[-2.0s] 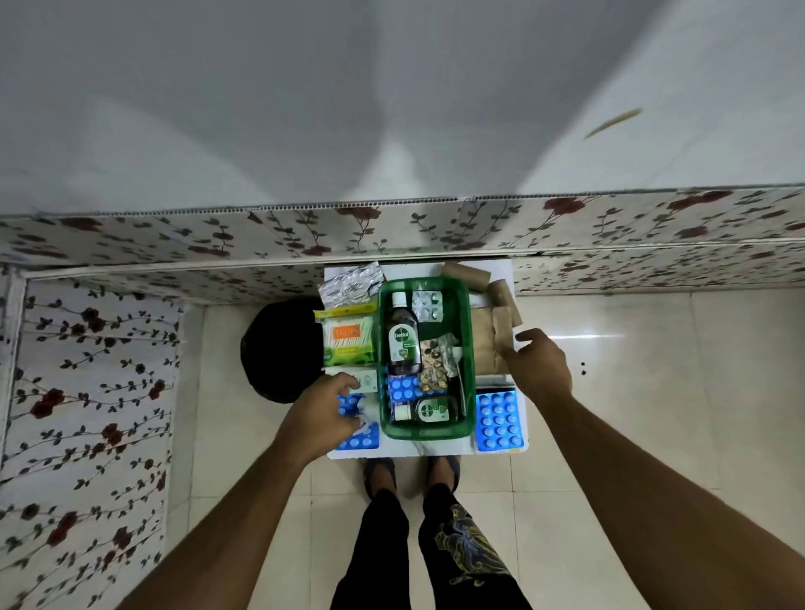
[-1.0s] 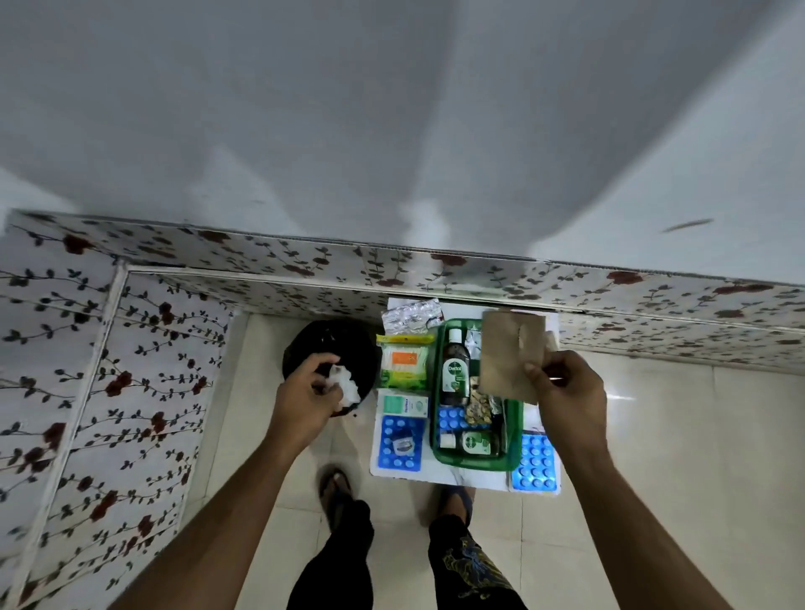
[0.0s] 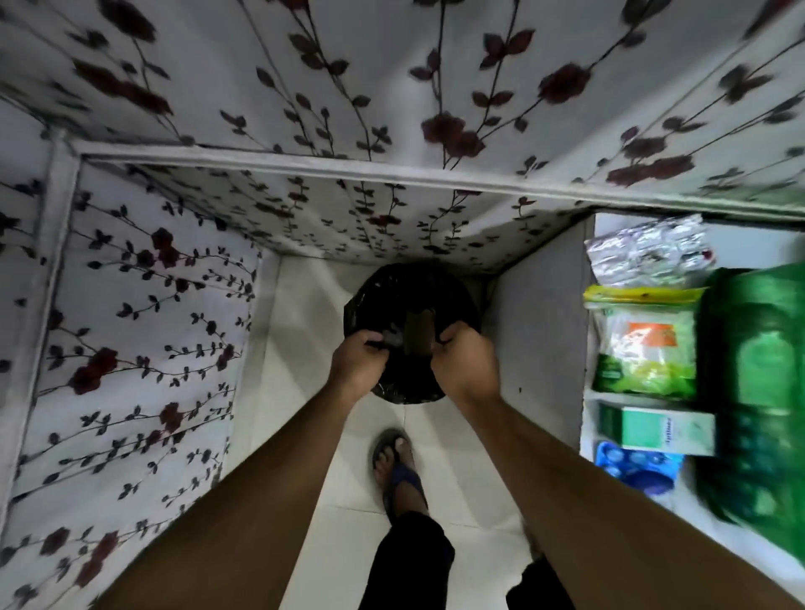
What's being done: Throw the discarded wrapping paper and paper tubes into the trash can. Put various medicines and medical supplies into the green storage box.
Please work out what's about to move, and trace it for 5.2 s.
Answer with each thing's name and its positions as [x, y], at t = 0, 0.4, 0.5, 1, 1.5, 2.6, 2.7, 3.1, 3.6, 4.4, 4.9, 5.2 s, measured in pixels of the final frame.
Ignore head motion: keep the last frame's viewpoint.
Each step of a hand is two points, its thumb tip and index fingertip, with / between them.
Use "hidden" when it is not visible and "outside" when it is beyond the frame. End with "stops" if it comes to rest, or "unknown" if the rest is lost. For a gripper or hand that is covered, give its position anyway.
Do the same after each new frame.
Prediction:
brown wrapping paper: [419, 332] [524, 359] hidden hidden hidden hidden hidden hidden hidden hidden hidden hidden
green and white medicine carton: [657, 430] [657, 430] [657, 430] [656, 422] outside outside stops
small balm jar: [649, 483] [649, 483] [649, 483] [649, 483] [649, 483] [649, 483] [649, 483] [649, 483] [655, 510] outside outside outside
left hand: [386, 355]/[386, 342] [511, 381]/[518, 366] [621, 414]/[631, 384] [665, 458]/[658, 400] outside outside [760, 310]/outside [720, 369]/[784, 366] [685, 557]/[679, 491] outside outside [740, 441]/[763, 426]
right hand: [443, 344]/[444, 341] [721, 390]/[697, 375] outside outside outside outside outside outside outside outside outside outside

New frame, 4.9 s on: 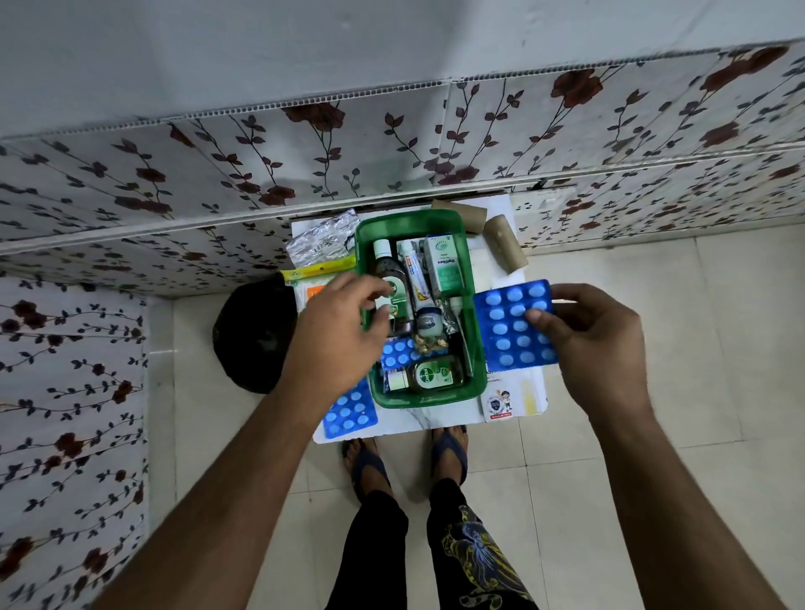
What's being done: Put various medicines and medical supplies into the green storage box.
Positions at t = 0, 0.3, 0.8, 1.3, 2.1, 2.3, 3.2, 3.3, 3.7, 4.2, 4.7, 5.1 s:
blue pill blister pack: [516, 326] [408, 361] [386, 364] stops
yellow-green cotton swab packet: [314, 279] [314, 279] [317, 299] [322, 298] [429, 330] [439, 353] [423, 353] stops
brown bandage roll: [504, 244] [504, 244] [504, 244] [494, 236] [517, 249] [502, 247] [407, 258] stops
blue pill blister pack: [350, 410] [350, 410] [350, 410] [350, 410] [350, 410] [350, 410] [350, 410] [350, 410] [341, 399] [294, 369] [421, 302] [429, 364]
white gauze roll: [484, 289] [484, 289] [484, 289] [484, 289] [484, 289] [484, 289] [484, 289] [484, 289] [486, 273] [497, 269] [503, 241] [478, 246]
left hand: [385, 308]/[388, 290] [316, 343]/[327, 331] [321, 315]/[289, 281] [337, 299]/[294, 290] [421, 330]/[416, 299] [414, 343]/[413, 322] [313, 320]/[322, 307] [316, 348]/[318, 330] [341, 400]/[326, 365] [281, 362]/[291, 339] [415, 284]/[424, 263] [424, 329]/[423, 313]
right hand: [532, 312]/[544, 294] [412, 346]/[393, 332] [445, 265]/[440, 252] [491, 210]/[503, 246] [513, 240]/[518, 235] [494, 238]/[497, 241] [439, 232]/[444, 238] [486, 240]/[489, 238] [473, 283]/[494, 265] [496, 271]/[512, 257] [502, 243]/[516, 227] [476, 247]/[485, 234]

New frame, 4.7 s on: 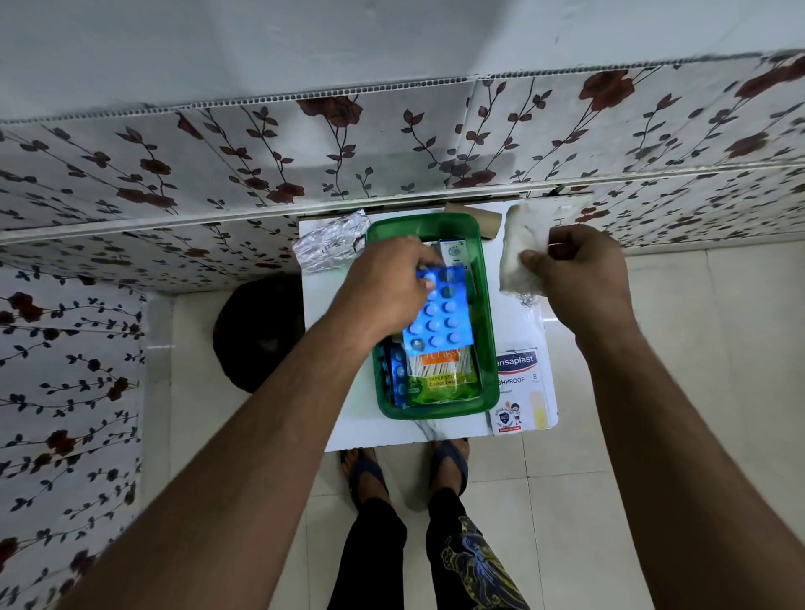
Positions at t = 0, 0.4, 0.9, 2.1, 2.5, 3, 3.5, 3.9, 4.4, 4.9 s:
blue pill blister pack: [436, 309] [442, 374] stops
white gauze roll: [525, 249] [499, 253] [390, 277] [393, 280] hidden hidden hidden hidden hidden hidden
silver foil pill strip: [331, 240] [331, 240] [331, 240] [314, 249] [402, 266] [403, 280] [403, 279] [410, 270] [410, 270] hidden
brown bandage roll: [474, 219] [474, 219] [474, 219] [488, 220] [501, 233] [465, 251] [461, 264] stops
Hansaplast plaster packet: [521, 391] [521, 391] [521, 391] [521, 391] [521, 391] [521, 391] [521, 391] [520, 391] [570, 373] [417, 272]
left hand: [431, 290]/[441, 269] [438, 337]/[437, 321] [326, 279]/[335, 276] [304, 248]/[296, 223] [397, 270]/[390, 220] [393, 315]/[376, 253] [400, 290]/[385, 250] [500, 292]/[505, 277] [530, 295]/[540, 273] [405, 278]/[406, 220]
right hand: [523, 251]/[538, 235] [496, 254]/[506, 241] [403, 278]/[411, 260] [485, 210]/[505, 229] [502, 234]/[508, 244] [454, 261]/[495, 259] [501, 260]/[523, 270] [518, 381]/[548, 363] [584, 356]/[596, 358] [559, 307]/[559, 308]

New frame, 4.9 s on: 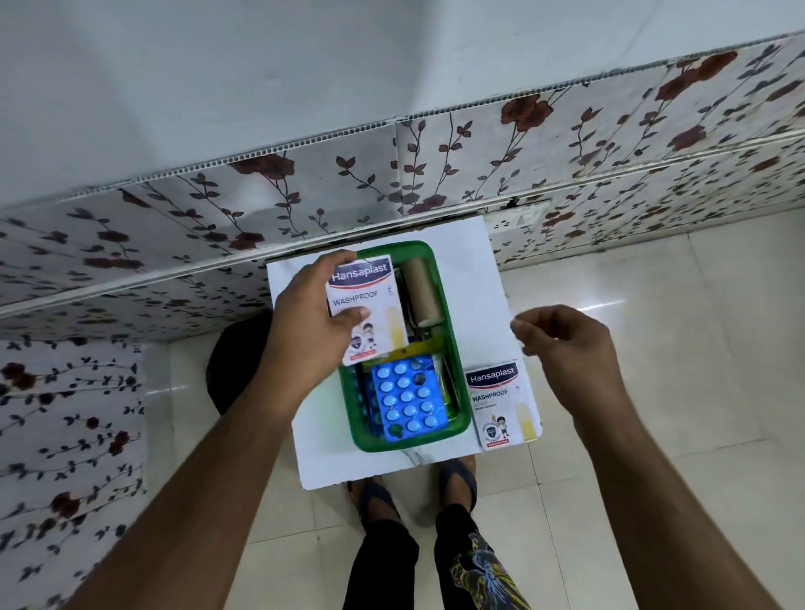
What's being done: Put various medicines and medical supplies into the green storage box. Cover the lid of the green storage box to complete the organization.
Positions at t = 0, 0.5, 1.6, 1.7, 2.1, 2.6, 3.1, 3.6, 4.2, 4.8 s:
Hansaplast plaster packet: [501, 405] [499, 405] [387, 392] [388, 390] [388, 390] [388, 390] [388, 390] hidden hidden hidden
green storage box: [400, 346] [400, 346] [400, 346] [400, 346] [402, 343] [436, 324] [386, 340] [379, 339] [380, 346] [383, 347]
green lid with yellow label: hidden hidden hidden hidden hidden [368, 351] [303, 351] [371, 343] [382, 346] [385, 345]
left hand: [362, 312]/[354, 257] [375, 335]/[350, 291] [309, 362]/[311, 348] [312, 361]/[319, 346] [336, 357]/[344, 350] [353, 357]/[354, 355] [320, 342]/[296, 305] [441, 324]/[391, 289] [341, 324]/[339, 312] [326, 248]/[344, 269]
right hand: [516, 323]/[517, 323] [501, 400]/[525, 372] [407, 377]/[410, 348] [422, 356]/[434, 331] [452, 349]/[454, 357] [499, 343]/[486, 352] [441, 355]/[437, 359] [479, 328]/[456, 334] [429, 329]/[428, 313] [417, 236]/[398, 262]

